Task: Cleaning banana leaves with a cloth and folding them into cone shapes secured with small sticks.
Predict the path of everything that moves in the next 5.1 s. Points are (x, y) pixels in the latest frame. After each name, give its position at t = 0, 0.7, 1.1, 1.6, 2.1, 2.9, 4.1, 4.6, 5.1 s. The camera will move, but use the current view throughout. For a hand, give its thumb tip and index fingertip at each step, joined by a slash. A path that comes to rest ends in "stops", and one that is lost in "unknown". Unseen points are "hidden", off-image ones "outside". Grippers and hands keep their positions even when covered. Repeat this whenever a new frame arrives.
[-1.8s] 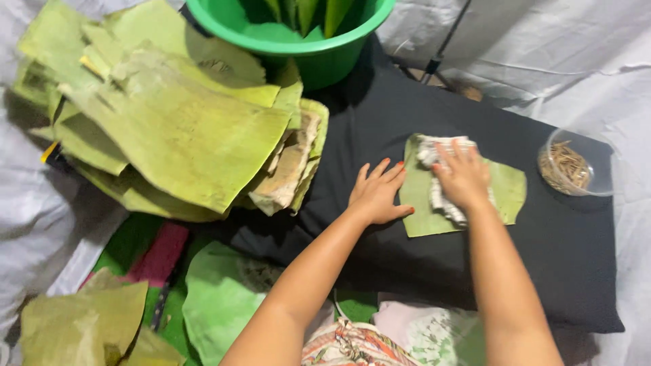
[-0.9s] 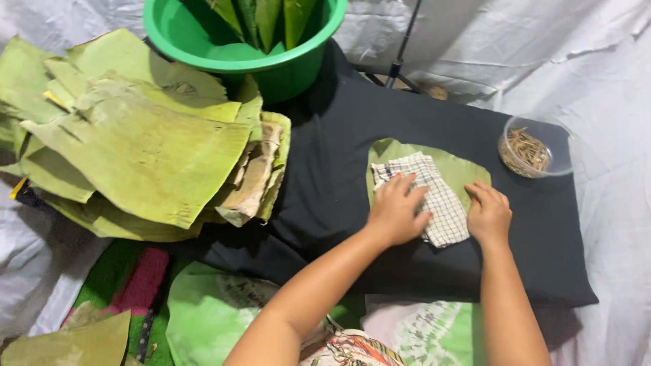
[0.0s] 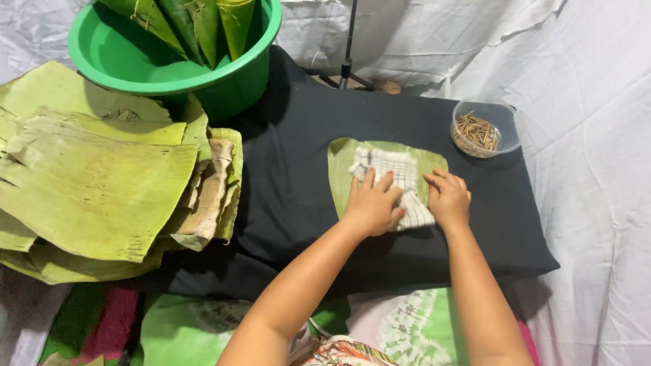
white checkered cloth: (394, 185) (349, 157) (371, 197) (336, 199) (366, 194) (314, 141) (273, 166) stops
small banana leaf piece: (384, 183) (385, 185) (387, 186) (380, 184) (383, 183) (378, 185) (376, 182) (387, 172) (381, 169)
left hand: (401, 211)/(397, 194) (364, 169)/(354, 164) (387, 230)/(389, 210) (343, 226)/(342, 215) (396, 209)/(389, 192) (311, 138)/(322, 132) (340, 203)/(350, 198) (336, 131)/(339, 128) (340, 133)/(338, 126)
right hand: (431, 186)/(425, 177) (431, 187)/(424, 178) (431, 189)/(423, 180) (430, 188)/(423, 179) (430, 190)/(422, 179) (429, 191)/(423, 180) (427, 208)/(414, 197) (450, 168)/(450, 173) (427, 155)/(430, 159)

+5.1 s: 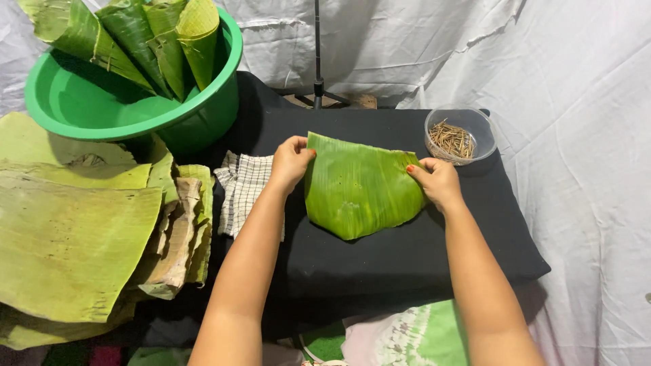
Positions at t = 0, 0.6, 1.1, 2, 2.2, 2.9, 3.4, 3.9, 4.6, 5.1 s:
white checkered cloth: (245, 193) (245, 193) (252, 183) (352, 196) (345, 193) (313, 148) (337, 157) (304, 151) (309, 186) (367, 195)
left hand: (315, 154)/(314, 146) (307, 185)/(302, 167) (270, 185)/(261, 187) (393, 228)/(378, 198) (382, 219)/(370, 195) (336, 163)/(328, 144) (362, 178)/(354, 159) (312, 158)/(303, 149) (326, 203)/(322, 185) (381, 214)/(373, 178)
right hand: (406, 168)/(410, 172) (403, 182)/(408, 158) (402, 180)/(403, 172) (402, 180)/(403, 173) (402, 180)/(403, 173) (400, 181)/(402, 173) (398, 182)/(402, 172) (399, 180)/(404, 170) (400, 181)/(404, 170) (409, 179)/(409, 169)

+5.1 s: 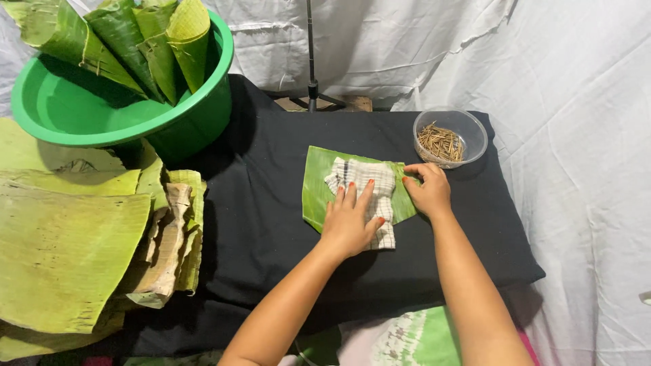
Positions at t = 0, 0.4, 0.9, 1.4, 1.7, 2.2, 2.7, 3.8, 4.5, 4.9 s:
white checkered cloth: (363, 198) (363, 203) (374, 190) (383, 170) (334, 185) (382, 166) (332, 190) (338, 188) (436, 194) (477, 211)
left hand: (377, 217)/(369, 182) (323, 210)/(318, 189) (320, 209)/(316, 189) (322, 209)/(316, 190) (321, 208)/(315, 196) (322, 209)/(316, 189) (322, 209)/(315, 198) (323, 210)/(318, 196) stops
right hand: (405, 182)/(405, 171) (396, 181)/(393, 176) (359, 207)/(360, 185) (392, 185)/(381, 170) (328, 201)/(323, 181) (385, 172)/(377, 161) (329, 208)/(326, 184) (334, 200)/(334, 179) (445, 200)/(432, 187) (458, 217)/(467, 199)

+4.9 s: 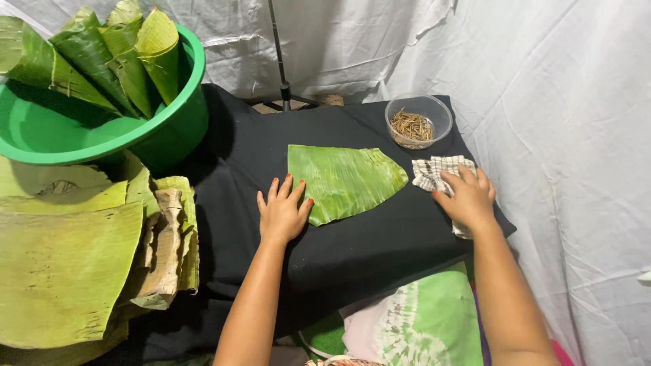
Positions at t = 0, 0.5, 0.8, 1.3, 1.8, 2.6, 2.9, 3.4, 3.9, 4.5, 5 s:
white checkered cloth: (451, 185) (464, 196) stops
small banana leaf piece: (341, 182) (340, 182) (340, 184) (345, 186) (333, 159) (336, 181) (332, 174) (330, 183) (331, 185) (328, 184) (322, 173)
left hand: (310, 201)/(303, 186) (297, 190)/(292, 174) (289, 171)/(286, 161) (296, 159)/(293, 158) (277, 132)/(280, 127) (281, 207)/(286, 204) (284, 211)/(290, 210) (291, 228)/(297, 225) (278, 194)/(280, 184) (271, 178)/(275, 174) (270, 194)/(274, 188)
right hand: (435, 194)/(441, 177) (390, 161)/(388, 151) (386, 156)/(383, 146) (384, 156)/(381, 150) (386, 141)/(381, 131) (392, 173)/(393, 172) (392, 179)/(391, 177) (387, 192)/(381, 193) (387, 190)/(380, 194) (393, 181)/(389, 172) (393, 180)/(388, 174)

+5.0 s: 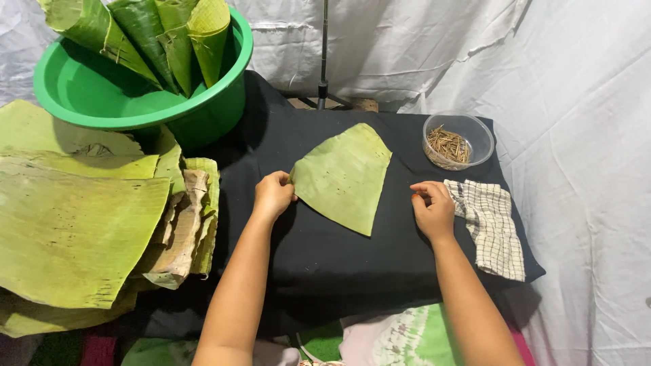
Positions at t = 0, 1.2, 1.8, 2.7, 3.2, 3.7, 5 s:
small banana leaf piece: (345, 178) (353, 193) (363, 200) (351, 173) (342, 172) (337, 180) (345, 180)
left hand: (290, 190)/(295, 186) (313, 201)/(313, 168) (320, 187)/(343, 170) (305, 180)/(311, 166) (296, 180)/(300, 165) (299, 176)/(287, 152) (299, 167)/(305, 160)
right hand: (417, 197)/(412, 190) (412, 199)/(404, 196) (400, 171)/(399, 160) (412, 158)/(395, 161) (418, 153)/(394, 166) (416, 154)/(390, 161) (441, 150)/(413, 148)

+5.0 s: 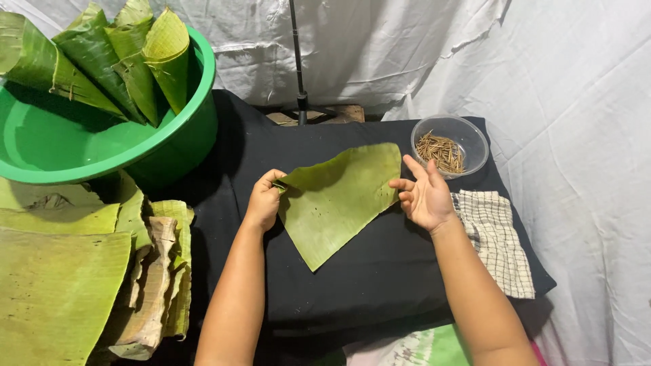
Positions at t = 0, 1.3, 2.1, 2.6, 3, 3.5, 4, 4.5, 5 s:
small banana leaf piece: (335, 200) (347, 194) (348, 201) (351, 200) (340, 193) (348, 203) (357, 204) (361, 208) (359, 209)
left hand: (284, 190)/(290, 182) (291, 176)/(295, 163) (310, 177)/(296, 165) (351, 212)/(324, 169) (309, 197)/(306, 184) (313, 196)/(302, 154) (332, 222)/(338, 180) (335, 217)/(347, 178) (342, 213)/(305, 163)
right hand: (435, 160)/(405, 158) (378, 205)/(365, 193) (372, 206)/(369, 198) (374, 200)/(369, 185) (396, 184)/(385, 164) (375, 213)/(364, 207) (376, 216)/(365, 215) (374, 223)/(364, 224) (390, 199)/(376, 163)

